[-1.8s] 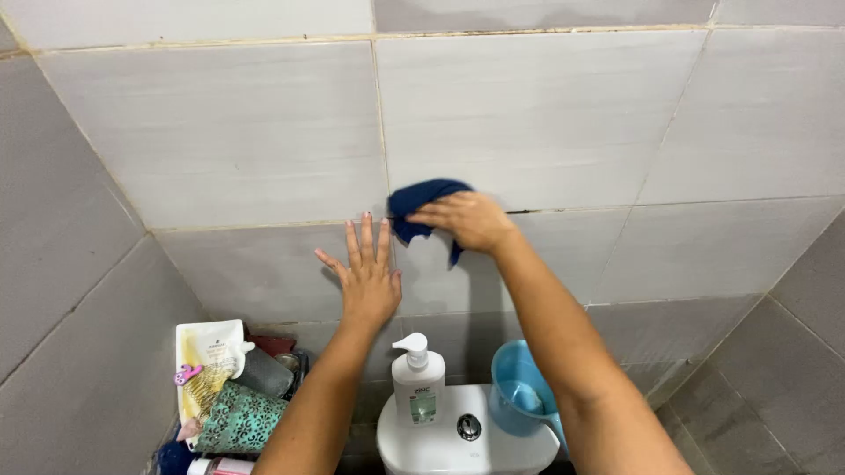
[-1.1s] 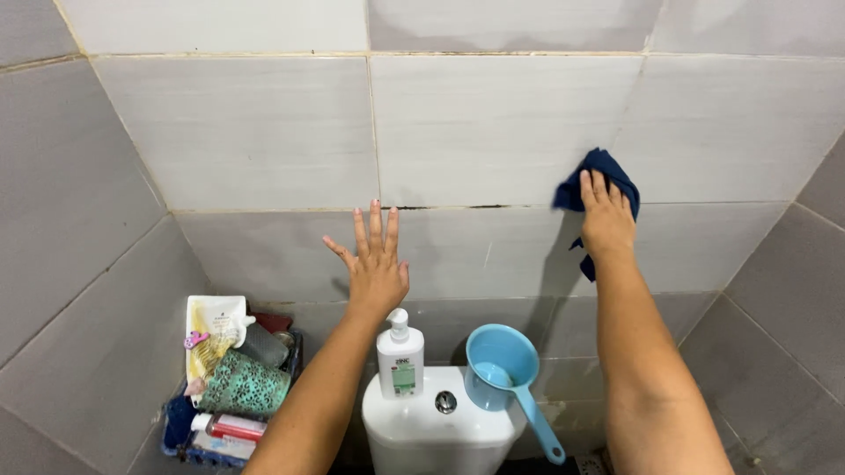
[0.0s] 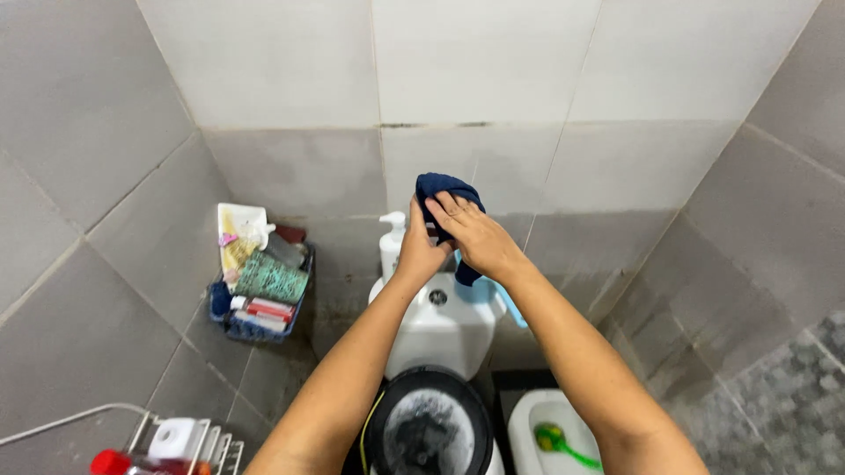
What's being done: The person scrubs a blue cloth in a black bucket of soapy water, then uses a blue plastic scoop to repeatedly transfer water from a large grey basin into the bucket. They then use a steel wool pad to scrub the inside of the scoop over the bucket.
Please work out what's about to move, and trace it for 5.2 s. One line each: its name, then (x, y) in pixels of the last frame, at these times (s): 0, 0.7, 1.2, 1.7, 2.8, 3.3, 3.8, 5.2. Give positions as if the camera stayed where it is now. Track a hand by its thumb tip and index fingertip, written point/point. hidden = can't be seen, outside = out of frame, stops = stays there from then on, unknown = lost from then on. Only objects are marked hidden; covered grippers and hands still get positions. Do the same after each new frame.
dark blue cloth: (446, 201) (427, 349) (434, 424) (437, 418) (435, 443) (435, 434) hidden (421, 431)
left hand: (459, 242)/(422, 186) (420, 359)/(415, 325) (424, 404)/(420, 398) (432, 428)/(429, 422) (428, 407)/(437, 408) (429, 403)/(431, 417) (426, 441)/(427, 444) (412, 387)/(423, 392)
right hand: (454, 238)/(429, 200) (430, 375)/(420, 341) (443, 413)/(440, 391) (442, 431)/(442, 413) (434, 392)/(437, 407) (441, 405)/(447, 405) (442, 436)/(440, 426) (420, 458)/(422, 426)

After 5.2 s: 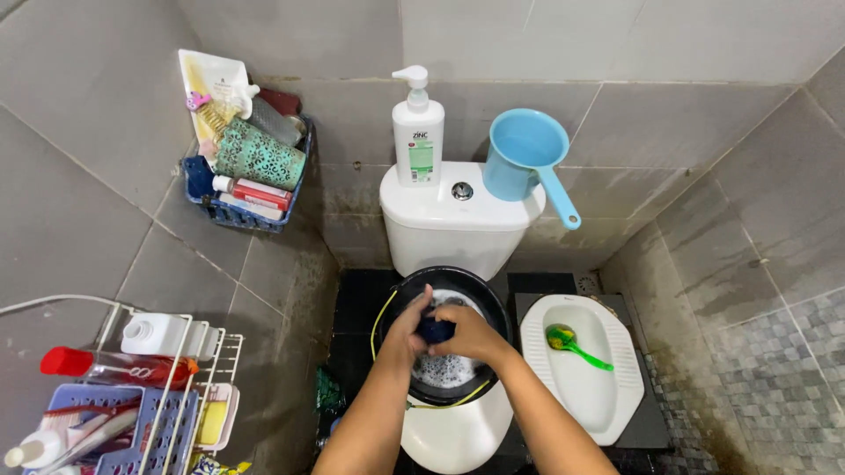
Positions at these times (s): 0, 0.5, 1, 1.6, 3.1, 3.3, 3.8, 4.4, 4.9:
dark blue cloth: (434, 329) (449, 305) (434, 314) (455, 309) (384, 343) (375, 334) (343, 335) (332, 330) (337, 328)
black bucket with yellow handle: (442, 336) (442, 336) (442, 336) (442, 336) (444, 334) (437, 328) (412, 333) (404, 324) (411, 312)
left hand: (426, 285)/(437, 291) (463, 321)/(461, 302) (454, 327)/(461, 310) (444, 320)/(449, 302) (394, 362)/(376, 344) (385, 351)/(364, 334) (358, 351)/(329, 339) (349, 344)/(342, 354) (356, 343)/(351, 346)
right hand: (434, 355)/(437, 324) (452, 283)/(459, 277) (455, 308)/(436, 267) (459, 316)/(459, 302) (499, 341)/(511, 303) (494, 324)/(501, 293) (454, 295)/(453, 278) (421, 262)/(427, 253) (395, 236)/(399, 230)

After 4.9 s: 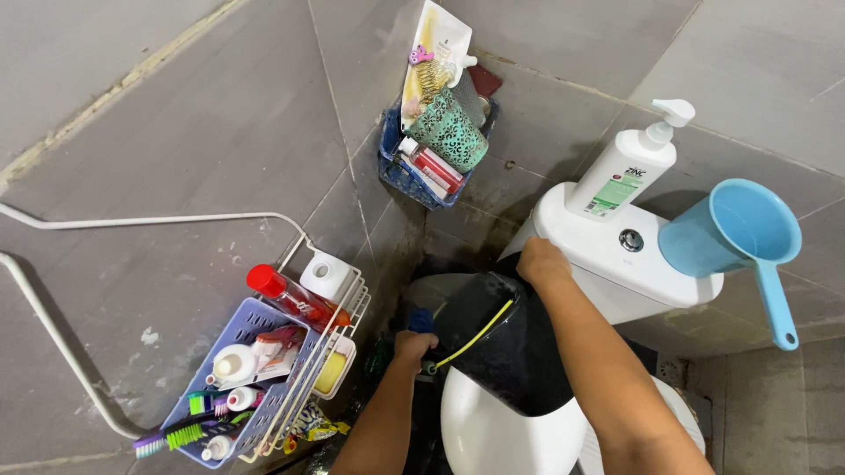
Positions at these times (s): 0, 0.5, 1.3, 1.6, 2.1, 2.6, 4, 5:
dark blue cloth: (421, 321) (433, 317) (455, 311) (449, 311) (444, 318) (467, 332) (527, 357) (553, 361)
black bucket with yellow handle: (508, 340) (526, 321) (556, 284) (541, 304) (515, 315) (527, 342) (541, 327) (541, 327)
light blue plastic scoop: (734, 228) (734, 228) (734, 228) (734, 228) (734, 228) (734, 228) (729, 214) outside
left hand: (435, 343)/(427, 343) (450, 337)/(444, 337) (476, 325)/(477, 331) (468, 334)/(461, 336) (463, 336)/(444, 325) (481, 355)/(455, 327) (530, 376)/(523, 334) outside
right hand: (528, 262)/(531, 256) (509, 225)/(508, 223) (503, 206)/(501, 204) (552, 244)/(558, 233) (594, 310)/(603, 296) (597, 364)/(618, 349) (726, 276)/(716, 277) outside

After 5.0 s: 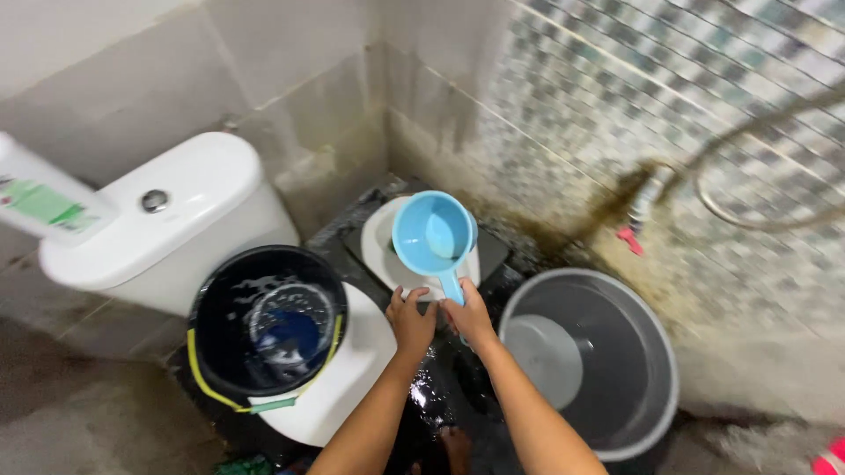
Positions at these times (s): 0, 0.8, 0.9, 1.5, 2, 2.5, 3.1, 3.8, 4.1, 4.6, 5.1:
light blue plastic scoop: (434, 234) (585, 314) (591, 315) (577, 342) (518, 340) (549, 299) (576, 272) (405, 236) (351, 234) (309, 211) (272, 220)
left hand: (435, 305)/(427, 291) (532, 346)/(525, 321) (528, 347)/(525, 321) (514, 337)/(520, 318) (517, 334)/(525, 312) (530, 339)/(528, 311) (530, 329)/(522, 301) (372, 308)/(360, 287) (319, 295)/(309, 281) (299, 292)/(296, 283) (307, 294)/(303, 286)
right hand: (442, 299)/(448, 291) (582, 359)/(586, 354) (587, 358)/(590, 355) (557, 366)/(561, 366) (529, 363)/(530, 368) (556, 342)/(555, 343) (581, 333)/(581, 333) (430, 308)/(434, 308) (376, 303)/(380, 293) (342, 286)/(348, 275) (346, 283)/(337, 267)

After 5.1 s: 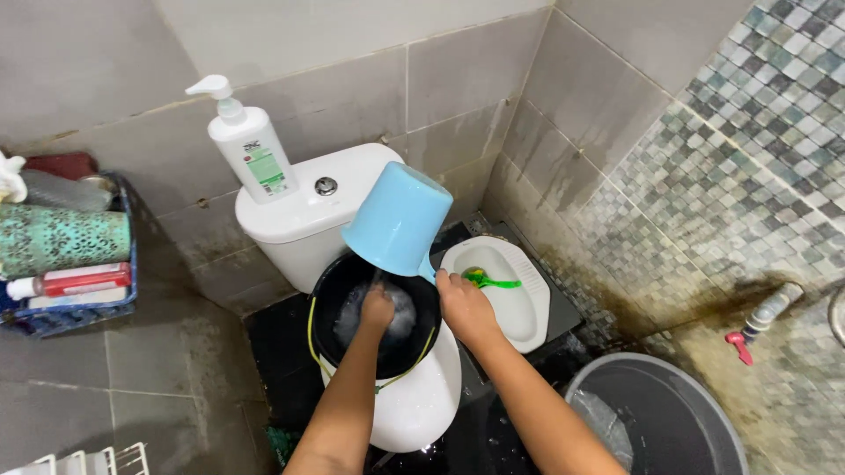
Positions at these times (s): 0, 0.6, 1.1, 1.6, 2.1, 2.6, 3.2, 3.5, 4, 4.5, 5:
light blue plastic scoop: (399, 220) (552, 274) (658, 368) (648, 395) (615, 415) (571, 395) (632, 386) (652, 373) (616, 325) (474, 279) (418, 280)
left hand: (386, 292)/(383, 284) (498, 326)/(495, 302) (577, 388)/(576, 362) (576, 389)/(586, 367) (577, 382)/(579, 367) (585, 382)/(594, 364) (578, 394)/(572, 375) (600, 394)/(594, 377) (568, 361)/(564, 358) (450, 327)/(450, 326) (388, 325)/(389, 324)
right hand: (449, 294)/(445, 277) (562, 354)/(563, 346) (660, 444)/(659, 433) (644, 447)/(645, 443) (598, 446)/(597, 449) (575, 433)/(576, 439) (633, 445)/(634, 445) (650, 440)/(650, 439) (599, 398)/(605, 402) (468, 348)/(475, 357) (425, 343)/(430, 343)

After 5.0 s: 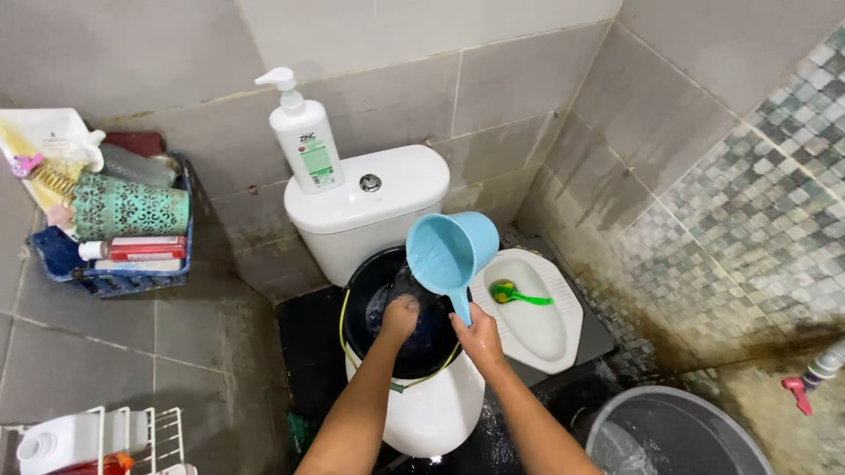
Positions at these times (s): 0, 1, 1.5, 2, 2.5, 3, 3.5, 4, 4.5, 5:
light blue plastic scoop: (450, 252) (438, 258) (538, 259) (650, 334) (682, 412) (648, 428) (612, 451) (602, 412) (657, 401) (641, 372)
left hand: (414, 301)/(414, 301) (418, 309)/(418, 304) (484, 310)/(487, 294) (579, 361)/(580, 343) (612, 406)/(619, 383) (599, 394)/(600, 383) (608, 401)/(611, 389) (603, 396)/(618, 370) (590, 412)/(587, 378) (575, 391)/(568, 355)
right hand: (452, 315)/(457, 316) (477, 320)/(479, 317) (535, 331)/(546, 335) (639, 404)/(645, 404) outside/(681, 469) (637, 474)/(638, 474) (592, 468)/(595, 470) (610, 463)/(611, 465) (658, 465)/(657, 465) (637, 447)/(638, 447)

